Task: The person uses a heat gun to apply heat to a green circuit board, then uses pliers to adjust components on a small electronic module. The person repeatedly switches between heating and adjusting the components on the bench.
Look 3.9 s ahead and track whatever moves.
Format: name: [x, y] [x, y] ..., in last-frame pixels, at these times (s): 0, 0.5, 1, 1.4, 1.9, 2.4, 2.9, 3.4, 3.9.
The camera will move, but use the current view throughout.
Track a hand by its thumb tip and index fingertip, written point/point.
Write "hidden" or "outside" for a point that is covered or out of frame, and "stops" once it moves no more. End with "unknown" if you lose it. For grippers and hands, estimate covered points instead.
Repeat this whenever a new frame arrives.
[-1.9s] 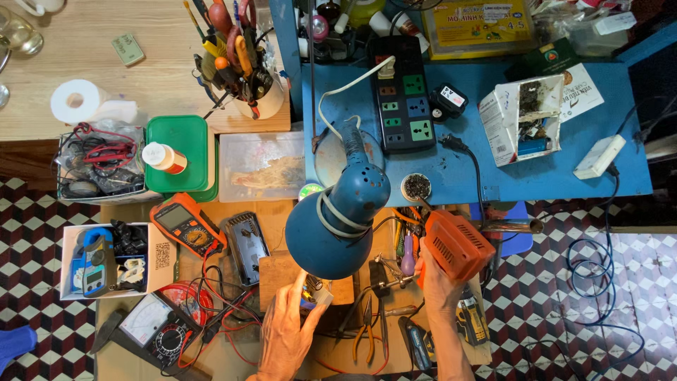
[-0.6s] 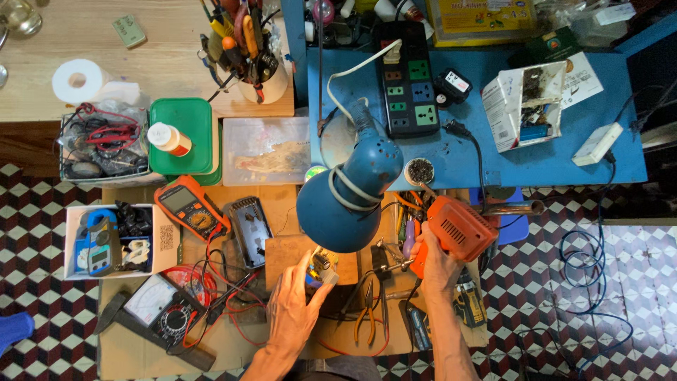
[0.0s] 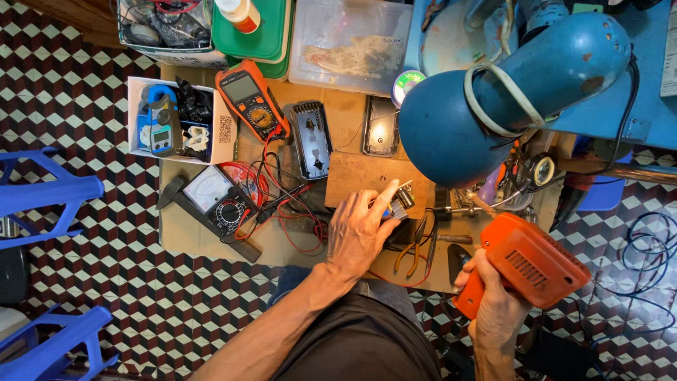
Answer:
orange soldering gun: [526, 262] [494, 256] [489, 254] [488, 252] [487, 250] [503, 256] [526, 275] [504, 246] [500, 252]
small circuit board with heatsink: [399, 202] [399, 202] [399, 202] [399, 201] [399, 201] [397, 201] [391, 196] [373, 189] [388, 206]
right hand: [479, 254]/[487, 246] [451, 258]/[455, 250] [448, 258]/[452, 249] [447, 256]/[451, 247] [448, 253]/[452, 244] [460, 257]/[464, 248] [511, 276]/[545, 290] [499, 254]/[548, 252] [401, 240]/[428, 235]

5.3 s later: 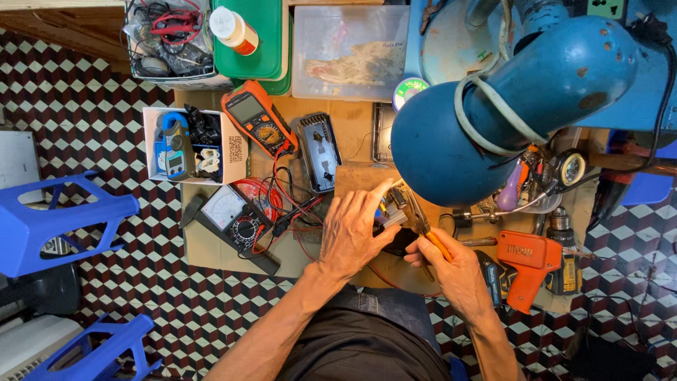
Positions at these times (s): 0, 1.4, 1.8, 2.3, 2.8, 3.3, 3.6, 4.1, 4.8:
orange-handled pliers: [426, 230] [429, 228] [429, 227] [430, 228] [431, 229] [441, 230] [435, 237] [456, 235] [438, 223]
right hand: [422, 241]/[412, 244] [421, 236]/[413, 233] [419, 235]/[412, 238] [417, 235]/[413, 226] [418, 235]/[411, 232] [429, 237]/[419, 240] [425, 247]/[416, 249] [431, 235]/[429, 227] [415, 214]/[416, 205]

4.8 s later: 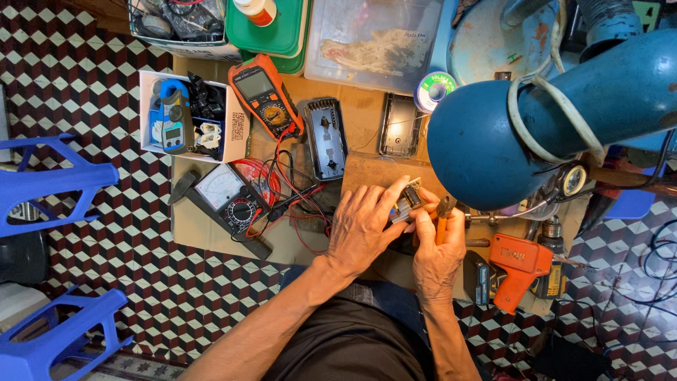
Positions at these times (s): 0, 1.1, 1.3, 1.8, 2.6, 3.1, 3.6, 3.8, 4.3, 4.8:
small circuit board with heatsink: [407, 200] [406, 198] [406, 198] [407, 199] [406, 200] [406, 199] [404, 198] [402, 202] [400, 210] [393, 214]
orange-handled pliers: [442, 221] [437, 208] [439, 208] [444, 212] [439, 213] [437, 212] [460, 222] [457, 220] [451, 222] [446, 219]
left hand: [409, 225]/[405, 175] [403, 224]/[404, 172] [404, 224]/[404, 173] [409, 225]/[405, 173] [405, 225]/[405, 173] [406, 225]/[406, 172] [404, 226]/[401, 173] [405, 230]/[398, 171] [402, 221]/[395, 177] [390, 190]/[394, 182]
right hand: [424, 211]/[425, 202] [421, 203]/[424, 188] [422, 203]/[424, 187] [425, 207]/[426, 189] [422, 208]/[424, 191] [423, 206]/[426, 189] [443, 207]/[444, 192] [444, 204]/[437, 194] [436, 209]/[431, 205] [429, 209]/[424, 205]

